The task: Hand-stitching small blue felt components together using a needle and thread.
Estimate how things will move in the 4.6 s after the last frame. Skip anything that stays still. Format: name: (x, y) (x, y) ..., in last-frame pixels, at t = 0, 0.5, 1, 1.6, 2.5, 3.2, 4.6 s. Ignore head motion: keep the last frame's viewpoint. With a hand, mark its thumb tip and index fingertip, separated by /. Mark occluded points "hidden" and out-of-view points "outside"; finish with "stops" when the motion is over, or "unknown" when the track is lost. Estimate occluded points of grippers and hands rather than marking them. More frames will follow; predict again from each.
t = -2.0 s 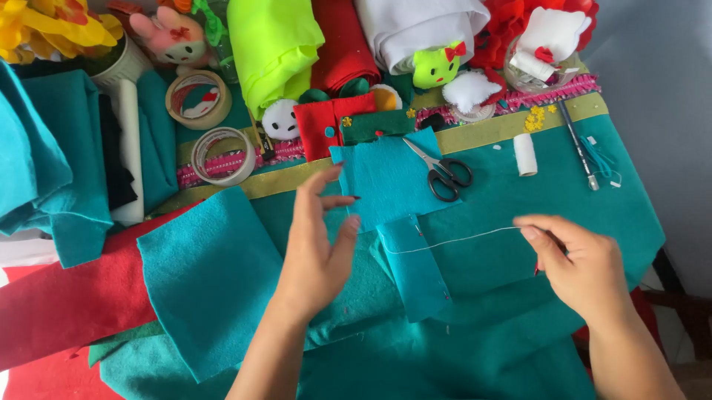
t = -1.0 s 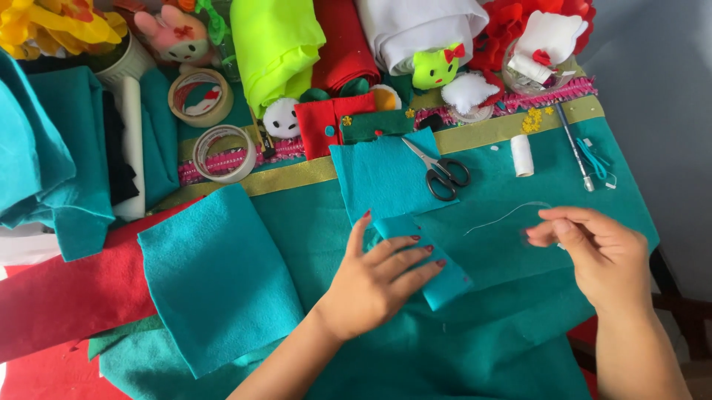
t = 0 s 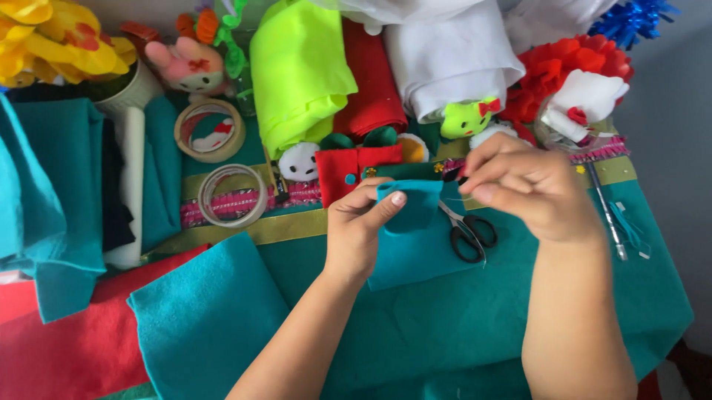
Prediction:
small folded blue felt piece: (409, 206) (403, 162) (388, 163) (381, 162) (382, 164) (381, 176) (393, 179)
needle with white thread: (463, 187) (453, 204) (456, 208) (469, 180) (446, 196) (438, 201) (463, 168)
left hand: (401, 198)/(399, 201) (399, 212)/(412, 207) (407, 204)/(408, 183) (410, 204)/(404, 181) (414, 208)/(382, 156) (400, 206)/(381, 159) (418, 211)/(385, 161)
right hand: (475, 191)/(466, 188) (462, 206)/(452, 202) (470, 208)/(460, 211) (491, 180)/(502, 171) (458, 191)/(458, 187) (445, 201)/(439, 201) (469, 160)/(469, 165)

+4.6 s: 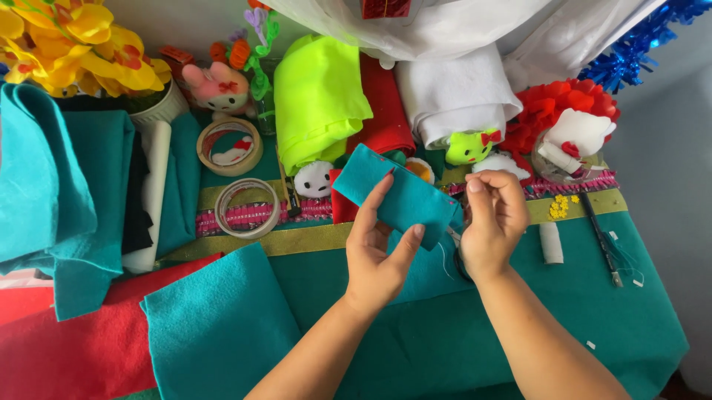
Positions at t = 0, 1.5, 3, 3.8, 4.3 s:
small folded blue felt piece: (397, 196) (409, 207) stops
needle with white thread: (465, 187) (462, 181) (479, 175) (479, 179) (464, 187)
left hand: (420, 228)/(389, 177) (403, 235)/(422, 214) (409, 231)/(420, 212) stops

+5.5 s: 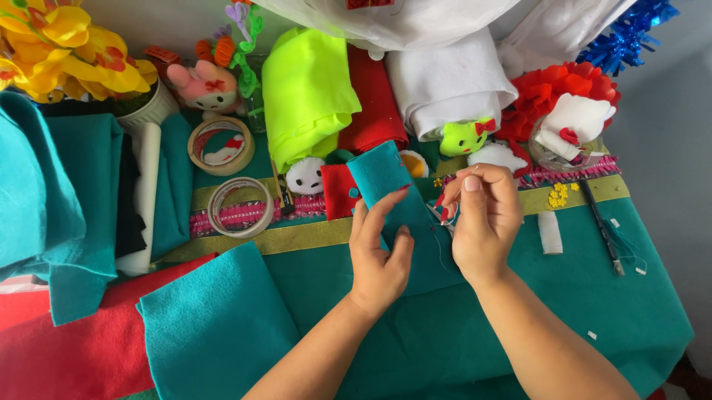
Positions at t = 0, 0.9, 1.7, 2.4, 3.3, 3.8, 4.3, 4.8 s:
small folded blue felt piece: (392, 197) (393, 188) (363, 167) (365, 168) (436, 213) (424, 206) (416, 216) (395, 198)
needle with white thread: (465, 181) (511, 177) (427, 181) (418, 203) (494, 152) (445, 201) (444, 214) (443, 190)
left hand: (400, 227)/(403, 191) (412, 219)/(386, 180) (394, 209)/(350, 163) (393, 209)/(346, 154) (436, 267)/(430, 191) (404, 226)/(422, 194) (391, 214)/(392, 193) (368, 200)/(363, 184)
right hand: (473, 178)/(459, 180) (527, 159)/(530, 151) (430, 181)/(429, 177) (425, 197)/(421, 197) (503, 145)/(514, 142) (438, 189)/(434, 187) (432, 200)/(436, 192) (448, 182)/(444, 172)

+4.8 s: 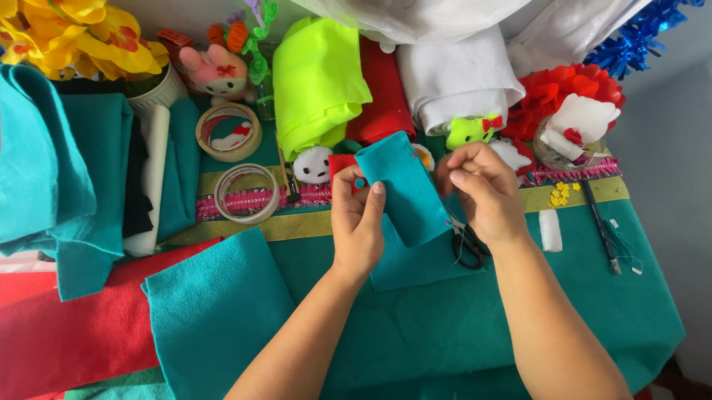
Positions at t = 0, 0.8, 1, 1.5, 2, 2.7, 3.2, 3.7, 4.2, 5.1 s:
small folded blue felt piece: (403, 189) (380, 154) (370, 132) (435, 150) (421, 163) (480, 184) (491, 138) (447, 170) (410, 147) (380, 153)
needle with white thread: (451, 183) (462, 163) (437, 200) (478, 162) (466, 172) (519, 164) (532, 160) (490, 169) (501, 148) (418, 200)
left hand: (376, 190)/(372, 174) (394, 190)/(342, 140) (401, 195)/(328, 141) (391, 199)/(350, 149) (402, 197)/(357, 146) (465, 286)/(488, 262) (464, 308)/(496, 280) (412, 208)/(395, 163) (399, 198)/(399, 166) (395, 212)/(396, 167)
right hand: (456, 175)/(452, 166) (472, 155)/(463, 156) (440, 188)/(429, 193) (484, 150)/(479, 153) (466, 158)/(460, 163) (529, 152)/(518, 160) (550, 137)/(542, 145) (498, 154)/(492, 162) (505, 141)/(496, 145) (421, 192)/(420, 196)

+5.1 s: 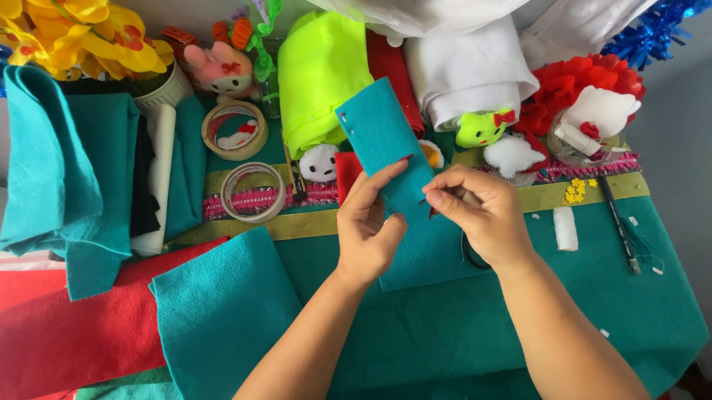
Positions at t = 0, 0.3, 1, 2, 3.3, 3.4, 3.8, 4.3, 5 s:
small folded blue felt piece: (386, 150) (404, 186) (419, 197) (406, 215) (406, 387) (410, 387) outside outside outside
needle with white thread: (425, 198) (454, 197) (433, 229) (430, 230) outside outside outside outside outside
left hand: (402, 210)/(402, 164) (409, 196)/(403, 159) (410, 207)/(416, 190) (426, 232)/(412, 212) outside outside outside outside outside
right hand: (428, 190)/(427, 194) (463, 190)/(461, 189) (429, 236)/(434, 230) (436, 230)/(440, 225) unknown

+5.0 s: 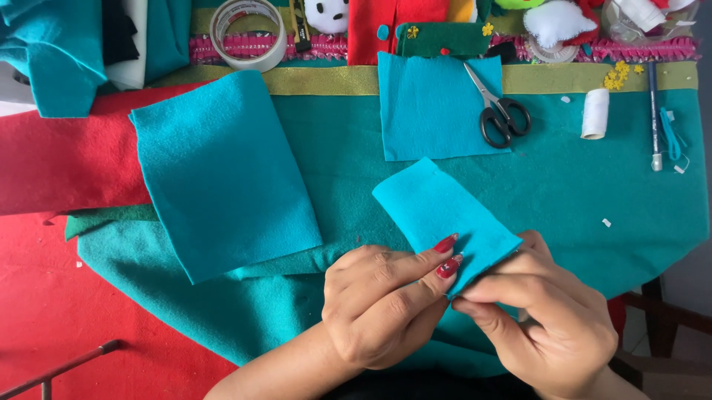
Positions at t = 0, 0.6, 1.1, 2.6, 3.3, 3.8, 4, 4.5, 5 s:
small folded blue felt piece: (446, 220) (444, 218) (447, 219) (469, 268) (461, 270) (471, 269) (472, 272) (476, 276) (480, 305)
needle with white thread: (452, 300) (450, 298) (481, 295) hidden (512, 258) (540, 248) (575, 182) (670, 241) (654, 256)
left hand: (452, 287)/(453, 271) (451, 286)/(449, 267) (452, 283)/(458, 264) (455, 286)/(477, 271) (465, 284)/(483, 273) (460, 280)/(475, 265) (465, 285)/(478, 267) (472, 292)/(484, 274) (481, 321)/(497, 295)
right hand: (457, 305)/(468, 293) (447, 310)/(474, 303) (467, 326)/(500, 293) unknown

